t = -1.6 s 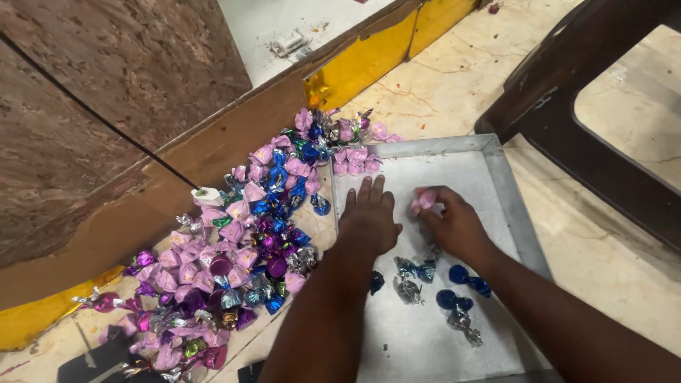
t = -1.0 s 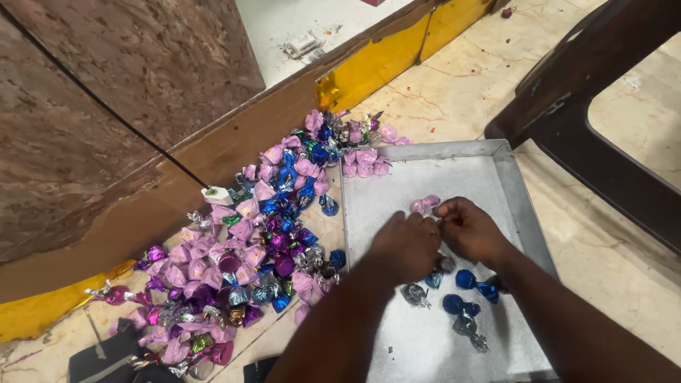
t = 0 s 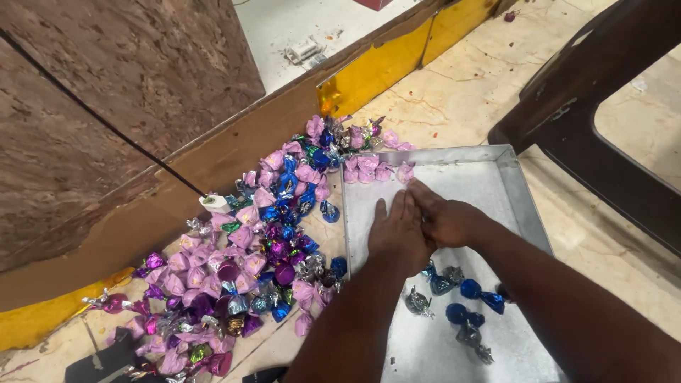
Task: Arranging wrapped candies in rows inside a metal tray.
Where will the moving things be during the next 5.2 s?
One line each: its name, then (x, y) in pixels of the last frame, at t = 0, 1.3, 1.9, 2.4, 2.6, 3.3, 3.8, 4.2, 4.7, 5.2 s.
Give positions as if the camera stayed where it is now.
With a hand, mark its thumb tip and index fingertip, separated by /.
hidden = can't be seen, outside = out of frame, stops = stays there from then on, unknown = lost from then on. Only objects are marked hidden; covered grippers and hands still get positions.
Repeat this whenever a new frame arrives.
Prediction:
pink wrapped candy: hidden hidden (423, 216) (427, 180) (421, 171) stops
left hand: (435, 243)/(417, 200) (331, 180)/(329, 176) (419, 224)/(415, 215) (431, 255)/(424, 229) (432, 254)/(424, 229) (416, 233)/(415, 221) (321, 188)/(318, 182) (349, 169)/(341, 162) (339, 164)/(319, 175) (426, 230)/(420, 217)
right hand: (422, 225)/(412, 184) (410, 244)/(407, 219) (419, 230)/(423, 213) (421, 191)/(437, 184) (421, 185)/(431, 174) (433, 206)/(429, 189) (426, 217)/(420, 204) (424, 220)/(420, 207) (425, 221)/(422, 206) (424, 231)/(426, 214)

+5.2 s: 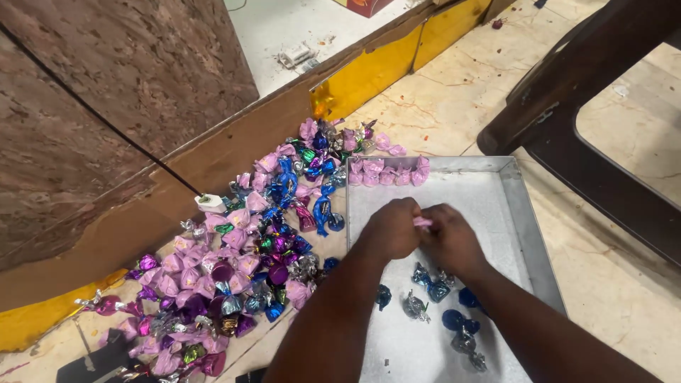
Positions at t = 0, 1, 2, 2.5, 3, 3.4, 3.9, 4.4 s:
pink wrapped candy: (422, 222) (434, 180) stops
pink wrapped candy: hidden hidden hidden (433, 211) (432, 218) (455, 189) (450, 179) (450, 176)
left hand: (419, 231)/(413, 219) (420, 262)/(420, 234) (323, 180)/(311, 174) (426, 220)/(415, 211) (413, 234)/(413, 220) (413, 241)/(412, 221) stops
right hand: (417, 232)/(418, 216) (437, 202)/(445, 187) (429, 222)/(438, 192) (425, 235)/(423, 216) (430, 230)/(434, 213) (455, 199)/(469, 190) (444, 210)/(453, 189) (431, 222)/(445, 190)

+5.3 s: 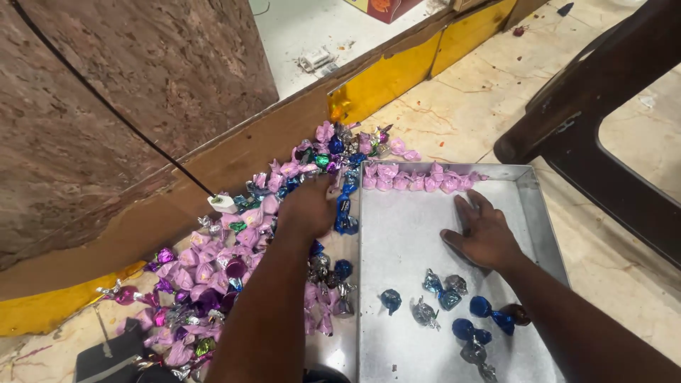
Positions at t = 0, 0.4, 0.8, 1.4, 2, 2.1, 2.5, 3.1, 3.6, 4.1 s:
pink wrapped candy: hidden hidden hidden hidden (457, 239) (459, 233) (496, 224) (494, 185) (487, 182) (483, 181)
left hand: (335, 198)/(335, 180) (332, 201)/(334, 191) (342, 189)/(346, 178) (394, 165)/(394, 152) (447, 252)/(455, 218) (446, 254)/(453, 217) (447, 257)/(444, 243) (446, 257)/(445, 233) stops
right hand: (443, 236)/(459, 197) (444, 238)/(461, 199) (447, 241)/(461, 202) (451, 237)/(464, 205) (456, 242)/(461, 230) (464, 235)/(472, 226) (479, 226)/(508, 224) (491, 207)/(496, 191) (485, 211)/(492, 190) (483, 213)/(483, 203)

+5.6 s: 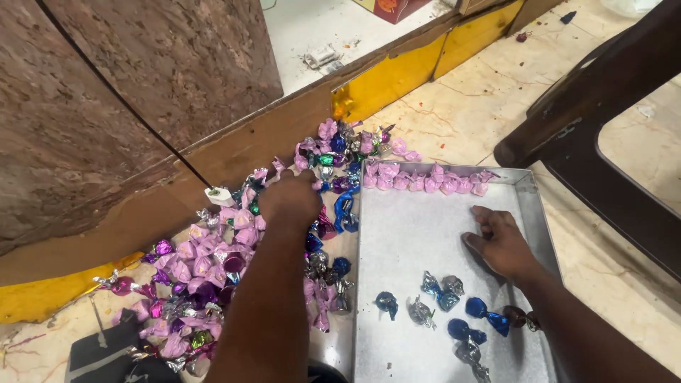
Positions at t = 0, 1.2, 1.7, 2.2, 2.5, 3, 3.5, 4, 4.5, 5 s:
pink wrapped candy: hidden hidden hidden (451, 237) (475, 217) (491, 197) (474, 201) (476, 197) (498, 199) (501, 191)
left hand: (308, 193)/(310, 179) (328, 210)/(335, 191) (355, 186)/(352, 177) (450, 244)/(444, 233) (447, 257)/(442, 239) stops
right hand: (464, 237)/(474, 212) (463, 241)/(470, 218) (465, 242)/(471, 223) (448, 246)/(453, 227) (474, 225)/(482, 211) (484, 204)/(498, 197) (475, 212)/(487, 205) (471, 204)/(486, 206) (496, 206)/(505, 204) (501, 209)/(506, 195)

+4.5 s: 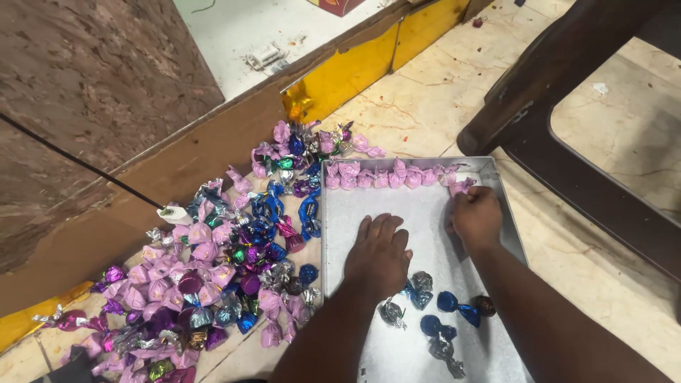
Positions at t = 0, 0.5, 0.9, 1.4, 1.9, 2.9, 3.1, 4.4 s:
pink wrapped candy: hidden hidden hidden hidden hidden (398, 222) (422, 218) (480, 174)
left hand: (408, 254)/(403, 236) (409, 255)/(403, 237) (408, 256)/(402, 238) (324, 185)/(325, 180) (258, 206)/(257, 203) (399, 225)/(403, 212) (398, 233)/(394, 210) (388, 243)/(384, 220)
right hand: (458, 194)/(467, 191) (463, 197)/(468, 182) (457, 206)/(466, 182) (453, 210)/(457, 197) (453, 211)/(449, 208) (399, 233)/(403, 216) (422, 224)/(422, 212) (463, 203)/(475, 184)

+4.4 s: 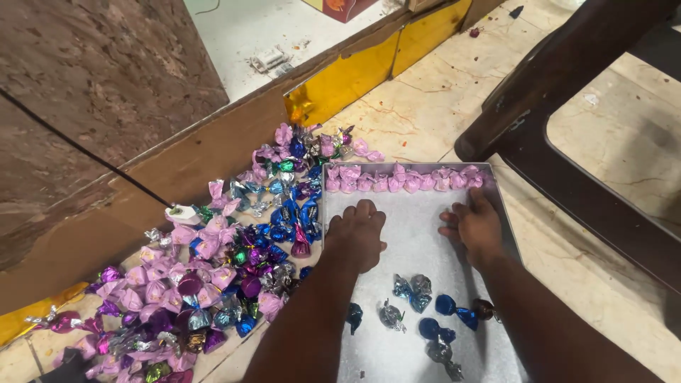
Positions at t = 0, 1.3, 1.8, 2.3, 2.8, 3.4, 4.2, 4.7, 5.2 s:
pink wrapped candy: hidden hidden (325, 177) (364, 226) (358, 225) (350, 223) (333, 195) stops
left hand: (383, 246)/(379, 223) (254, 196)/(252, 187) (335, 179)/(326, 171) (365, 228)/(352, 227) (356, 233)/(347, 218) (322, 204)/(315, 197) (325, 206)/(316, 201) (329, 212)/(314, 200) (257, 205)/(259, 193)
right hand: (456, 207)/(468, 189) (416, 232)/(423, 218) (416, 236)/(421, 222) (358, 246)/(360, 211) (349, 254)/(364, 225) (349, 231)/(357, 217) (341, 241)/(347, 202) (338, 250)/(340, 200) (343, 257)/(340, 216)

